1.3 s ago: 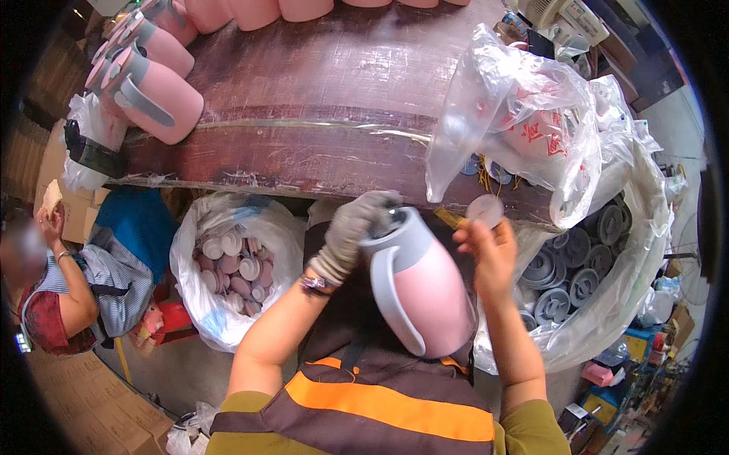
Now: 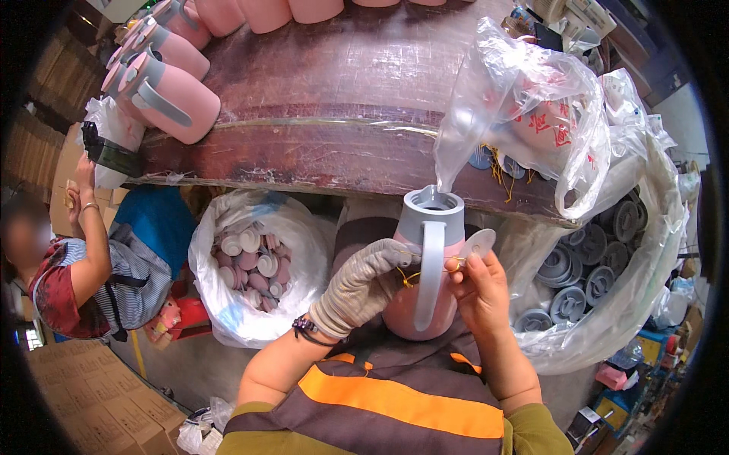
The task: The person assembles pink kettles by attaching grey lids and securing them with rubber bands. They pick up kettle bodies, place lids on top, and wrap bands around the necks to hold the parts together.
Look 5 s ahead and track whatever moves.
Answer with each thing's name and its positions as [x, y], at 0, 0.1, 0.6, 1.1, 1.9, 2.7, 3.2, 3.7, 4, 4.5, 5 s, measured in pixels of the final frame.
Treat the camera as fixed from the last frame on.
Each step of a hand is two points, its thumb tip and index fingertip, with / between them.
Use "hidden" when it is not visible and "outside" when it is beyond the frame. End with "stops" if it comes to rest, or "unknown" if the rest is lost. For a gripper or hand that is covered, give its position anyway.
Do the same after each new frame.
pink kettle with grey handle: [425, 267] [425, 267] [425, 267] [414, 281] [375, 262] [346, 281] [405, 278] [412, 291] [411, 270] [421, 271] [418, 281]
round white tag with gold string: [478, 245] [475, 240] [436, 245] [342, 190] hidden [359, 268] [396, 263] [395, 257] [409, 241] [398, 249] [415, 252]
pink kettle lid with grey lever: hidden hidden hidden hidden hidden [287, 274] [340, 245] [350, 280] [322, 231] [352, 237] [357, 255]
left hand: [390, 256]/[406, 252] [379, 255]/[398, 252] [429, 261]/[435, 220] [343, 187]/[342, 172] [275, 243]/[264, 230] [278, 257]/[315, 234] [360, 269]/[341, 210] [357, 332]/[370, 284] [334, 286]/[338, 269] [369, 282]/[372, 246] [348, 299]/[352, 226]
right hand: [474, 255]/[464, 250] [477, 252]/[465, 247] [448, 256]/[451, 248] [454, 294]/[447, 273] [413, 281]/[419, 264] [373, 337]/[375, 309] [401, 330]/[406, 305] [437, 310]/[437, 282] [436, 312]/[438, 282] [416, 322]/[422, 290] [437, 325]/[442, 293]

